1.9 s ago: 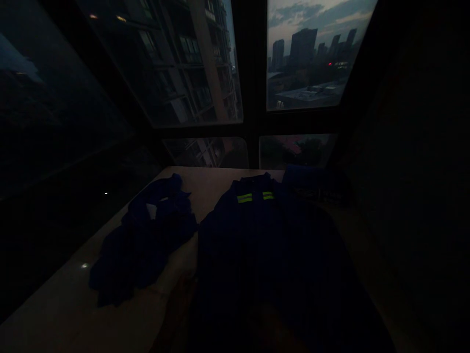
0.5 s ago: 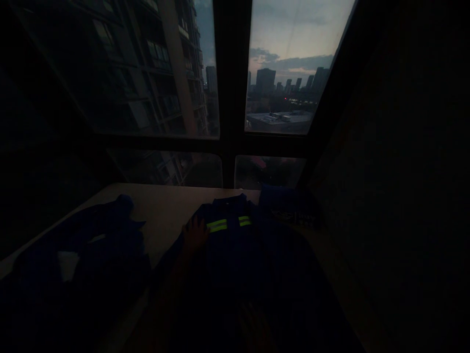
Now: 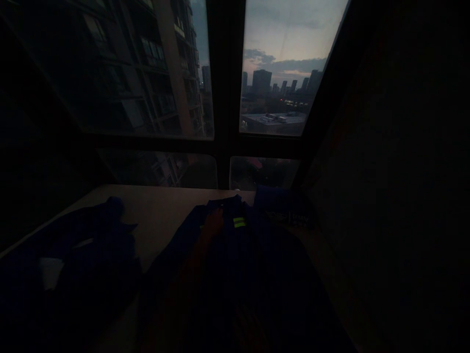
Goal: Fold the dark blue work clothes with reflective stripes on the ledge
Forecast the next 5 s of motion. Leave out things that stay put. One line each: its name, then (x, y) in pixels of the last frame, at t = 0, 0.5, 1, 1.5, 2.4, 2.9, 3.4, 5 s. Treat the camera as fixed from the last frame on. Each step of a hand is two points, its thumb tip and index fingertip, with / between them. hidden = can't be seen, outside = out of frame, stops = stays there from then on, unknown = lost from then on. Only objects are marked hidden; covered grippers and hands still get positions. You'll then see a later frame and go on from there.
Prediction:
dark blue work jacket with reflective stripes: (231, 279) (231, 279) (231, 279) (231, 279) (234, 314) (229, 312) (218, 314) (215, 309)
left hand: (222, 220)/(224, 211) (221, 237)/(222, 225) outside outside/(189, 352) outside unknown
right hand: (232, 351)/(229, 324) outside/(228, 323) (241, 347)/(237, 317) (345, 350)/(338, 332) (316, 261)/(307, 262) (274, 226)/(275, 223) (231, 251)/(228, 248) outside/(285, 342)

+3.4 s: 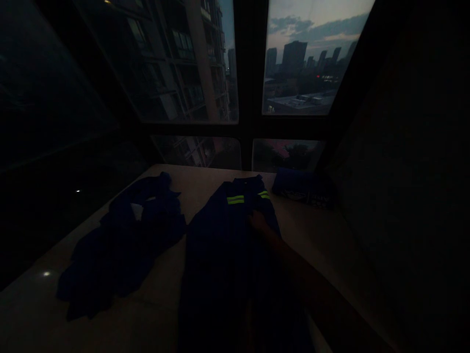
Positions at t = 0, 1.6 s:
left hand: (252, 330)/(249, 302) (261, 318)/(264, 331)
right hand: (250, 216)/(247, 215) (293, 301)/(291, 285)

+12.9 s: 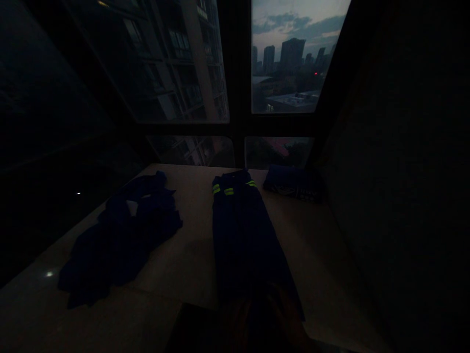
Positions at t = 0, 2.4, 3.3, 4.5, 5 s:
dark blue work jacket with reflective stripes: (248, 245) (243, 240) (243, 232) (243, 232) (243, 240)
left hand: (239, 322)/(249, 304) (220, 246)/(219, 240) (233, 232)/(232, 222) (231, 229)/(230, 218) (218, 244)/(221, 233)
right hand: (270, 298)/(268, 285) (266, 236)/(267, 227) (254, 227)/(248, 220) (253, 225)/(249, 215) (266, 238)/(262, 229)

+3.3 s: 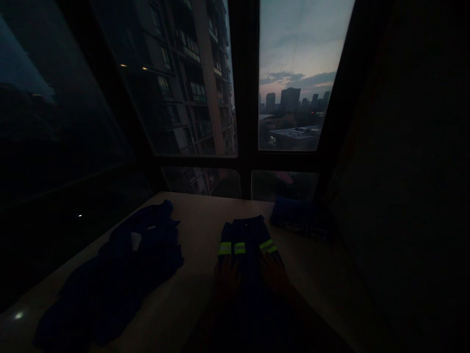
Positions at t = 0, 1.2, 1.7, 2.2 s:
dark blue work jacket with reflective stripes: (251, 275) (251, 275) (250, 286) (251, 285)
left hand: (239, 274)/(239, 260) (237, 269)/(237, 255) (222, 289)/(226, 274) (212, 339)/(230, 319)
right hand: (263, 269)/(256, 259) (261, 266)/(258, 252) (277, 285)/(272, 272) (303, 344)/(288, 325)

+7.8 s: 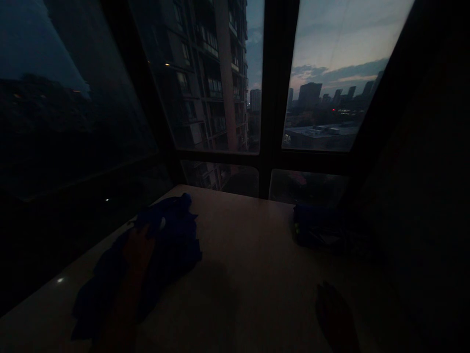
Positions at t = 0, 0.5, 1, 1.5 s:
dark blue work garment with white label: (151, 250) (234, 238) (268, 297) (279, 309)
left hand: (165, 228)/(164, 221) (202, 204)/(202, 189) (232, 264)/(223, 253) (261, 274)/(263, 262)

